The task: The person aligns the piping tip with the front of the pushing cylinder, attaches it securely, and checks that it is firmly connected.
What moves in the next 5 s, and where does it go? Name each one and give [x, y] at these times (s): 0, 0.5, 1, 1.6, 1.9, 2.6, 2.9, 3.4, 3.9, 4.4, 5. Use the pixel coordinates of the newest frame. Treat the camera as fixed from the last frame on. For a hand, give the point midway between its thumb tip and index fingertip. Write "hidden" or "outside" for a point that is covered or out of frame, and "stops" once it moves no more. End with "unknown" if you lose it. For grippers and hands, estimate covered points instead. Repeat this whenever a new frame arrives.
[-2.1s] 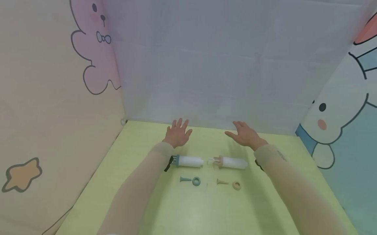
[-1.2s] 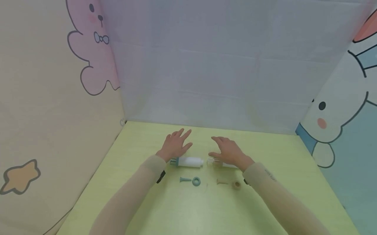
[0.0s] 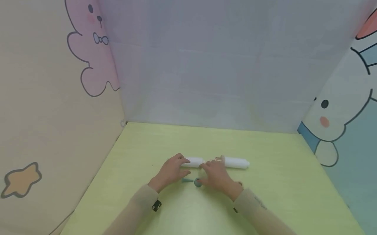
teal piping tip: [187, 180] [187, 180] [187, 181] [187, 181] [191, 178] [200, 174] [204, 174] [205, 175] [207, 176] [211, 177] [213, 177]
teal coupler ring: [197, 183] [197, 183] [197, 182] [200, 180] [202, 176] [208, 175] stops
left hand: [188, 168] [184, 180] [183, 183] [184, 181] [187, 180] [198, 176] [201, 176] [204, 177] [205, 176] [205, 178] [207, 178]
right hand: [197, 175] [195, 183] [194, 184] [197, 181] [199, 176] [206, 176] stops

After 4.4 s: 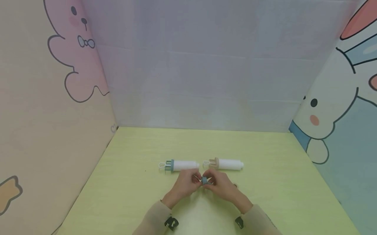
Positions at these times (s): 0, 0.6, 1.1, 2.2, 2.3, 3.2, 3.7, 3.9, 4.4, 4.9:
teal piping tip: [206, 181] [208, 181] [209, 180] [211, 181] [211, 181] [212, 182] [213, 182] [213, 182] [213, 181] [216, 176]
teal coupler ring: [204, 180] [204, 180] [205, 180] [206, 180] [206, 180] [207, 181] [207, 181] [207, 181] [208, 180] [210, 175]
left hand: [201, 182] [203, 183] [202, 182] [202, 181] [200, 180] [184, 165] [183, 167] [183, 167] stops
right hand: [202, 182] [202, 182] [202, 182] [203, 182] [204, 182] [204, 182] [205, 182] [205, 182] [205, 181] [208, 177]

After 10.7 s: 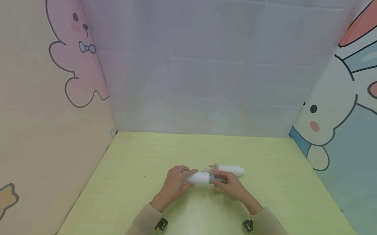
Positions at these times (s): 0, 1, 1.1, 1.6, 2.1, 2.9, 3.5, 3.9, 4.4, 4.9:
white piping cylinder with teal plunger: [193, 178] [194, 178] [194, 178] [193, 178] [193, 178] [191, 179] [187, 177] [180, 177] [174, 175] [171, 174]
teal piping tip: [219, 180] [219, 180] [219, 180] [219, 179] [218, 180] [217, 181] [211, 178] [203, 177] [196, 175] [192, 175]
teal coupler ring: [211, 178] [212, 179] [212, 179] [212, 178] [211, 179] [210, 179] [205, 177] [197, 176] [191, 174] [187, 174]
left hand: [195, 178] [195, 178] [195, 178] [194, 178] [194, 178] [193, 179] [189, 178] [181, 177] [176, 174] [172, 174]
right hand: [211, 180] [211, 180] [211, 179] [211, 178] [210, 181] [208, 181] [202, 178] [195, 178] [190, 175] [186, 175]

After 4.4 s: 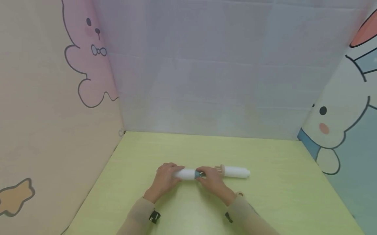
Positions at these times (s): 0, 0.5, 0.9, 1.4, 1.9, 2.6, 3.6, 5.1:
left hand: [182, 174] [178, 174] [177, 175] [177, 175] [177, 174] [187, 170] [219, 188] [220, 191]
right hand: [195, 175] [192, 175] [191, 176] [191, 176] [190, 176] [197, 172] [231, 185] [233, 192]

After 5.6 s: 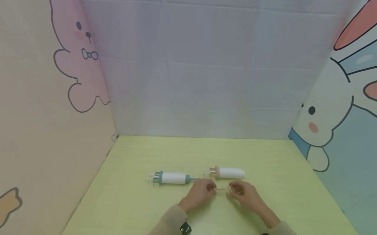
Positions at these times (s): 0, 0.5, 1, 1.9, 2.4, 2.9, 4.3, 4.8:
beige piping tip: [220, 190] [219, 187] [219, 186] [224, 187] [229, 188] [230, 188] [232, 190] [233, 190]
left hand: [215, 190] [215, 187] [217, 185] [221, 186] [223, 188] [223, 187] [225, 190] [226, 190]
right hand: [228, 189] [226, 187] [223, 186] [220, 187] [223, 188] [223, 188] [223, 191] [224, 191]

